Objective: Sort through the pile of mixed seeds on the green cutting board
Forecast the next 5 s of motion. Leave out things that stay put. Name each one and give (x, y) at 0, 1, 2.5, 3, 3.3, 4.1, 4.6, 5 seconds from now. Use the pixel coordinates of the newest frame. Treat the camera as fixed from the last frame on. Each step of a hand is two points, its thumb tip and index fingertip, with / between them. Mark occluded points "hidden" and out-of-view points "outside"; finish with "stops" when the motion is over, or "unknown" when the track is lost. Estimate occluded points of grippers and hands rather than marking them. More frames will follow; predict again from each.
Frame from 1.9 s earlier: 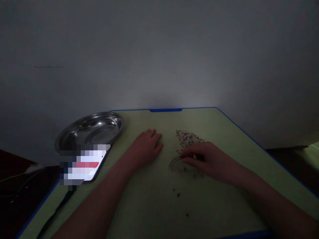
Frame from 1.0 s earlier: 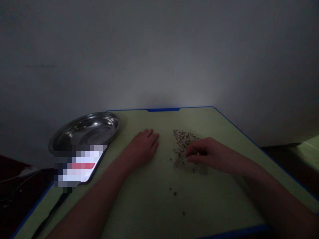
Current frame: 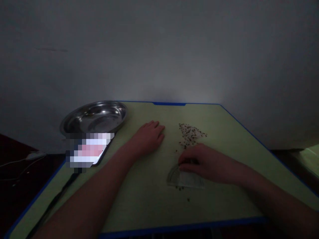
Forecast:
clear plastic protractor: (185, 177) (198, 203) (188, 121) (183, 127) (181, 123) (188, 141) (181, 159) (183, 167)
pile of mixed seeds: (190, 135) (190, 135) (190, 135) (186, 138) (186, 137) (182, 137) (185, 129) (189, 132)
left hand: (163, 136)/(164, 131) (163, 136)/(164, 132) (158, 137)/(156, 132) (158, 137)/(157, 133) (157, 137)/(156, 134) (151, 131)/(156, 130) (156, 125)/(153, 130) (159, 127)/(154, 133)
right hand: (180, 166)/(179, 171) (193, 190)/(193, 195) (186, 115)/(187, 113) (179, 120)/(180, 117) (177, 119)/(178, 117) (186, 135)/(185, 138) (179, 150)/(177, 152) (180, 158)/(178, 160)

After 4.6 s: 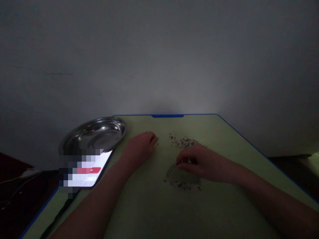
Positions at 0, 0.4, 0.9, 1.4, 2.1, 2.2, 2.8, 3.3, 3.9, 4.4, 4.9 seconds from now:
clear plastic protractor: (183, 175) (185, 185) (187, 195) (193, 201) (198, 209) (197, 195) (194, 200) (185, 206) (193, 195) (187, 200) (186, 195)
pile of mixed seeds: (185, 143) (189, 145) (189, 148) stops
left hand: (156, 139)/(153, 143) (159, 140)/(154, 146) (160, 142)/(156, 148) (160, 143)/(156, 148) stops
right hand: (180, 165)/(178, 168) (181, 174)/(179, 177) (182, 186)/(184, 190) (189, 195)/(190, 197) (196, 200)/(197, 205) (195, 185)/(198, 190) (189, 191)/(193, 197) (180, 200)/(185, 208) (186, 188)/(188, 193) (183, 190)/(186, 196) (179, 188)/(182, 193)

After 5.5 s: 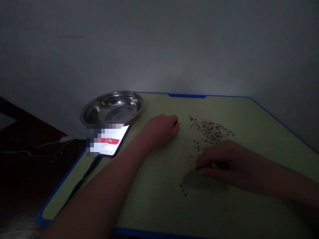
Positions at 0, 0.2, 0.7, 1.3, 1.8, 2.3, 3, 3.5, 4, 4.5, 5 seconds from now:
clear plastic protractor: (205, 179) (204, 180) (203, 190) (203, 215) (208, 208) (206, 164) (205, 108) (195, 112) (182, 114) (171, 140) (154, 148)
pile of mixed seeds: (213, 131) (213, 131) (213, 131) (213, 131) (213, 131) (213, 131) (213, 131) (208, 131) (206, 133) (210, 131) (216, 130)
left hand: (178, 124)/(173, 127) (178, 124)/(174, 127) (178, 124)/(174, 128) (178, 125)/(175, 127) (178, 125)/(175, 127) (175, 121)/(174, 124) (172, 109)/(171, 116) (174, 109)/(171, 117) (172, 104)/(169, 111) (167, 98)/(166, 105) (163, 95)/(163, 102)
right hand: (198, 172)/(196, 176) (197, 173)/(195, 177) (196, 182)/(195, 185) (191, 202)/(189, 205) (197, 197)/(198, 201) (203, 153)/(204, 158) (201, 103)/(202, 108) (190, 110)/(191, 109) (174, 110)/(175, 108) (166, 133)/(164, 134) (150, 139)/(148, 137)

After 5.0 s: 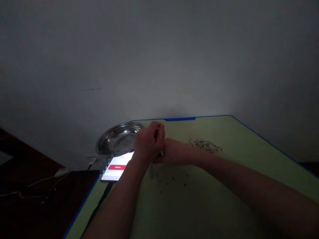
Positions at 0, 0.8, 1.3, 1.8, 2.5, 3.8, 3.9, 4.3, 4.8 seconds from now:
clear plastic protractor: (159, 169) (160, 166) (179, 200) (165, 230) (214, 178) (213, 226) (214, 232) (217, 233) (218, 223)
left hand: (162, 127)/(163, 130) (162, 126)/(162, 131) (163, 127)/(163, 131) (165, 127)/(164, 132) (177, 139)/(174, 144) (179, 142)/(176, 146) stops
right hand: (155, 161)/(153, 159) (157, 159)/(155, 159) (171, 192)/(167, 194) (157, 222)/(159, 221) (205, 170)/(206, 174) (202, 215)/(205, 219) (202, 219)/(203, 224) (205, 225)/(206, 228) (207, 213)/(209, 217)

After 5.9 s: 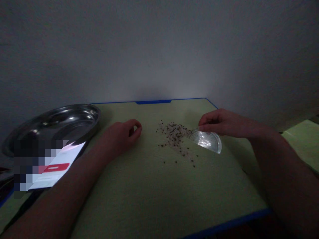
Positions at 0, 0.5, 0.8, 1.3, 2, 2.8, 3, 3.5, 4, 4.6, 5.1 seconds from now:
clear plastic protractor: (207, 141) (206, 153) (197, 169) (207, 175) (204, 185) (207, 192) (206, 195) (205, 201) (209, 184) (206, 195) (205, 199)
right hand: (198, 130)/(203, 134) (200, 145)/(208, 147) (193, 158)/(199, 159) (201, 167)/(208, 165) (195, 177)/(203, 177) (199, 183)/(206, 181) (199, 186)/(204, 185) (198, 192)/(205, 190) (200, 174)/(208, 175) (197, 186)/(204, 186) (196, 188)/(203, 188)

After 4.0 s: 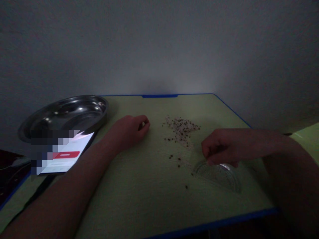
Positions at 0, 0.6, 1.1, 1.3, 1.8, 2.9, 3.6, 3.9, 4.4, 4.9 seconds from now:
clear plastic protractor: (218, 176) (216, 187) (214, 190) (217, 181) (219, 186) (218, 188) (212, 181) (213, 188) (217, 192) (207, 174)
right hand: (208, 166)/(217, 168) (206, 178)/(213, 178) (205, 179)/(211, 179) (207, 173)/(216, 174) (207, 178)/(214, 179) (205, 177)/(209, 179) (204, 172)/(210, 174) (204, 177)/(208, 178) (211, 181)/(215, 182) (199, 164)/(206, 168)

